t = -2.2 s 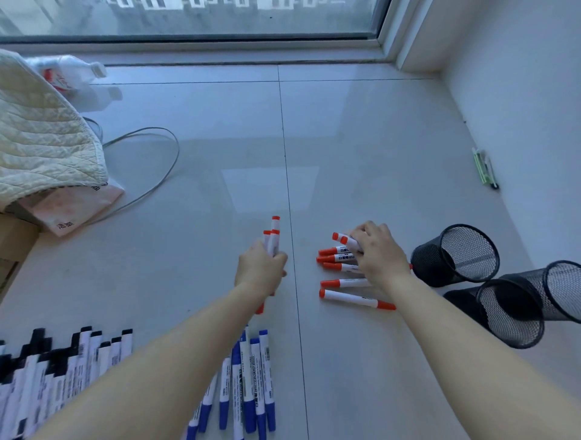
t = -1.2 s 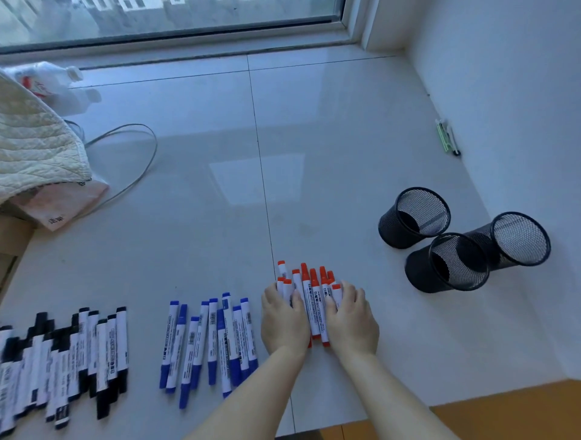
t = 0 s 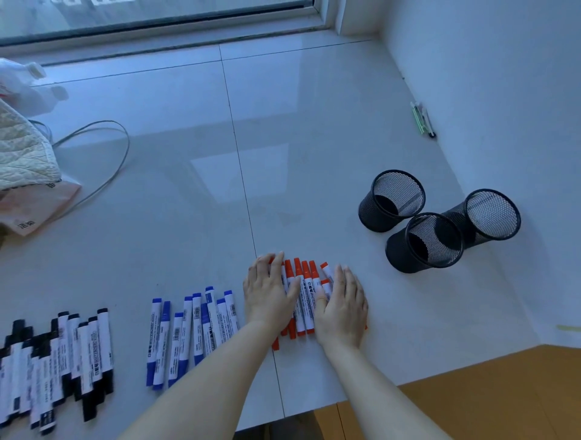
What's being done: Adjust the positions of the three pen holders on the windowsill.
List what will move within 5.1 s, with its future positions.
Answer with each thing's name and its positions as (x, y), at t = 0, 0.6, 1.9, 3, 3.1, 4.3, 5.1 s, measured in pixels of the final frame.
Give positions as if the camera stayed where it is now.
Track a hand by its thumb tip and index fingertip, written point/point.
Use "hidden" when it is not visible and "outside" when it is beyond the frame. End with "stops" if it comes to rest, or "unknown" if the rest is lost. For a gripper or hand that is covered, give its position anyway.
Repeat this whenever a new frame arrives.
black mesh pen holder: (391, 201) (391, 201) (335, 186) (117, 233) (103, 242) stops
black mesh pen holder: (424, 243) (435, 235) (389, 214) (198, 218) stops
black mesh pen holder: (481, 218) (481, 218) (481, 218) (481, 218) (481, 218) (460, 221) (303, 210)
left hand: (296, 273)/(277, 248) (367, 219)/(366, 181) (347, 208)/(349, 153) (132, 247)/(95, 196) (137, 239)/(101, 190) (336, 274)/(309, 243) (268, 289)/(243, 267)
right hand: (320, 284)/(341, 261) (400, 251)/(423, 219) (377, 225)/(397, 176) (181, 239)/(183, 183) (180, 242)/(183, 183) (456, 230)/(475, 188) (295, 225)/(295, 180)

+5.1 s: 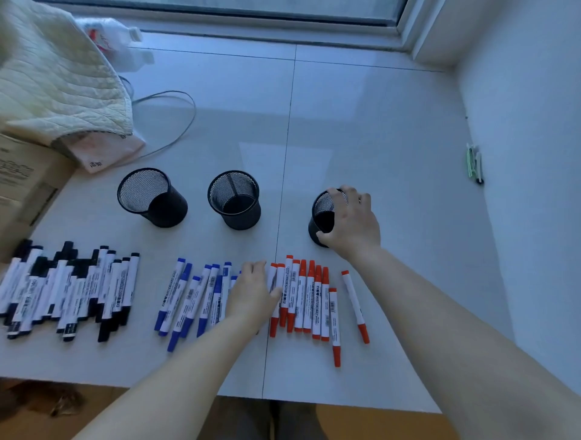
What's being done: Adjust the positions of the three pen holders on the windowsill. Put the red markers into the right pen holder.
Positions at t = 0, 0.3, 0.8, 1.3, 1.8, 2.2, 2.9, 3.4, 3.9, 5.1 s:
bunch of red-capped markers: (275, 296) (275, 296) (278, 291) (274, 291) (270, 287) (287, 212) (317, 177) (321, 199) (329, 207) (323, 213)
bunch of red-capped markers: (343, 315) (343, 315) (345, 310) (344, 302) (359, 304) (395, 197) (352, 200) (351, 212) (351, 218) (347, 218)
pair of red-capped markers: (313, 299) (313, 299) (313, 299) (313, 299) (313, 299) (313, 299) (313, 299) (313, 299) (313, 299) (323, 292)
left hand: (279, 280)/(262, 254) (280, 282)/(263, 259) (284, 284)/(265, 266) (280, 287)/(264, 278) (277, 283)/(267, 281) (303, 207)/(290, 225) (333, 160)/(327, 184) (335, 183)/(331, 195) (332, 189)/(341, 187) (293, 276)/(279, 272)
right hand: (319, 229)/(331, 189) (305, 224)/(324, 183) (343, 296)/(364, 289) (342, 307)/(353, 301) (350, 308)/(357, 309) (374, 188)/(371, 196) (333, 193)/(336, 208) (345, 197)/(347, 200) (360, 194)/(352, 198) (321, 281)/(329, 276)

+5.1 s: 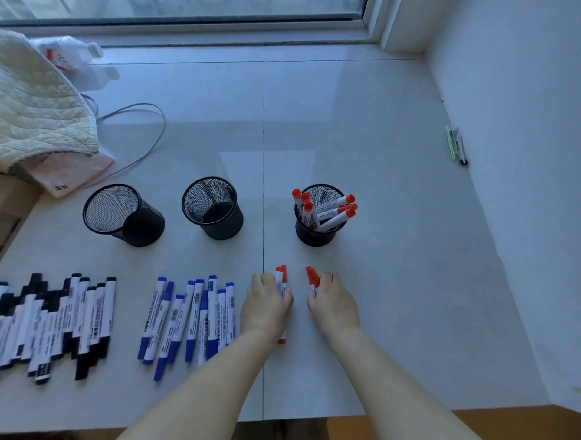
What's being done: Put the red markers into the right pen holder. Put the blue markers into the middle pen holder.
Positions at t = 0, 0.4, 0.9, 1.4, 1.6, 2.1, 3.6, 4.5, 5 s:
pair of red-capped markers: (281, 304) (279, 298) (275, 223) (288, 194) (297, 196) (310, 215) stops
pair of red-capped markers: (319, 295) (345, 287) (366, 169) (336, 189) (338, 198) (339, 201) stops
bunch of blue-capped markers: (155, 320) (155, 320) (155, 320) (155, 320) (155, 320) (155, 320) (155, 320) (155, 309) (150, 302)
bunch of blue-capped markers: (221, 315) (221, 315) (221, 315) (221, 315) (221, 315) (221, 315) (221, 315) (228, 307) (229, 304)
left hand: (284, 282)/(269, 280) (285, 280)/(283, 284) (294, 186)/(283, 215) (284, 157)/(308, 189) (292, 167)/(315, 184) (314, 192)/(311, 179) (166, 303)/(161, 290) (156, 307)/(149, 307) (157, 303)/(149, 304)
right hand: (315, 283)/(322, 278) (347, 266)/(350, 266) (363, 146)/(360, 162) (325, 181)/(331, 196) (336, 179)/(331, 192) (339, 181)/(326, 190) (245, 298)/(241, 289) (237, 306)/(246, 303) (234, 295)/(243, 298)

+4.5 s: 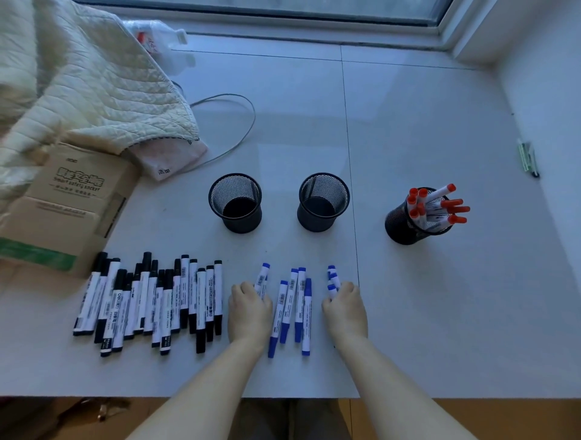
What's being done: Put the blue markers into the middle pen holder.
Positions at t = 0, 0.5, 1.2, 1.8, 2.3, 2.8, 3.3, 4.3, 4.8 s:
bunch of blue-capped markers: (257, 292) (258, 286) (269, 189) (312, 181) (323, 202) (327, 196) stops
bunch of blue-capped markers: (335, 295) (357, 292) (350, 172) (347, 200) (353, 201) stops
pair of blue-capped markers: (283, 312) (283, 312) (283, 312) (283, 312) (283, 312) (283, 312) (281, 302) (312, 174) (327, 195)
pair of blue-capped markers: (303, 310) (303, 310) (303, 310) (303, 310) (303, 310) (303, 310) (317, 313) (359, 166) (358, 163)
left hand: (261, 291)/(251, 290) (266, 287)/(259, 288) (283, 180)/(287, 187) (323, 161)/(327, 178) (308, 180)/(320, 182) (290, 279)/(276, 272) (288, 295)/(269, 291) (323, 156)/(316, 175) (336, 185)/(339, 187)
right hand: (334, 294)/(339, 292) (343, 284)/(356, 287) (335, 157)/(338, 161) (336, 195)/(344, 195) (346, 191)/(356, 189) (320, 271)/(325, 275) (313, 297)/(319, 292) (345, 157)/(352, 165) (337, 149)/(347, 160)

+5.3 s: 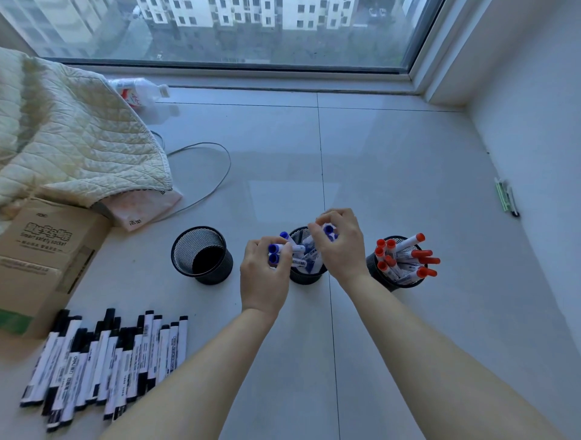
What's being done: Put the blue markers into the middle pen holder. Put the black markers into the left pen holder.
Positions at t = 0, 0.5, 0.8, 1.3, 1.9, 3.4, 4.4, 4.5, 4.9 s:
pair of blue-capped markers: (286, 251) (301, 253) (303, 255) (296, 258) stops
pair of blue-capped markers: (320, 236) (311, 235) stops
bunch of black-capped markers: (145, 349) (145, 349) (145, 349) (145, 349) (145, 349) (163, 341) (120, 242) (119, 223) (142, 201)
bunch of black-capped markers: (164, 350) (164, 350) (164, 350) (164, 350) (164, 350) (210, 358) (199, 246) (208, 216) (218, 221)
left hand: (285, 244)/(287, 246) (297, 246)/(296, 245) (303, 247)/(297, 243) (244, 294)/(239, 283) (129, 355)/(133, 341) (165, 345)/(150, 339) (142, 231)/(126, 246) (142, 212)/(130, 227) (168, 186)/(161, 204)
right hand: (310, 223)/(313, 229) (320, 227)/(317, 228) (322, 229)/(319, 236) (288, 285)/(284, 283) (199, 352)/(204, 338) (207, 350)/(215, 351) (182, 234)/(192, 245) (191, 202)/(192, 211) (201, 212)/(207, 222)

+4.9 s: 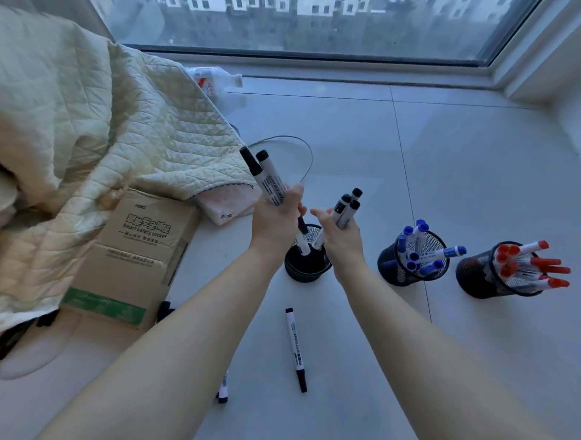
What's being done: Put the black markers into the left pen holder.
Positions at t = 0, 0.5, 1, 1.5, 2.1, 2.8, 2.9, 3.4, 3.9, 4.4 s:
bunch of black-capped markers: (277, 200) (286, 224) (291, 244) (299, 248) stops
bunch of black-capped markers: (337, 220) (327, 241) (327, 251) (329, 246) stops
bunch of black-capped markers: (204, 349) (204, 349) (204, 349) (204, 349) (204, 349) (204, 349) (204, 349) (204, 350) (218, 341) (216, 319)
bunch of black-capped markers: (222, 388) (222, 388) (222, 388) (222, 388) (222, 388) (212, 368) (210, 366) (216, 362) (256, 355) (287, 340)
left hand: (300, 185)/(296, 203) (303, 211)/(299, 228) (307, 234)/(303, 235) (294, 238)/(284, 214) (243, 305)/(244, 288) (189, 345)/(188, 331) (195, 345)/(189, 330) (211, 345)/(194, 320) (218, 351)/(207, 327) (225, 324)/(218, 325)
right hand: (316, 210)/(323, 222) (319, 238)/(313, 227) (325, 234)/(324, 232) (345, 251)/(346, 236) (313, 327)/(314, 315) (231, 345)/(246, 334) (224, 344)/(244, 334) (228, 342)/(247, 329) (266, 343)/(272, 336) (288, 331)/(297, 335)

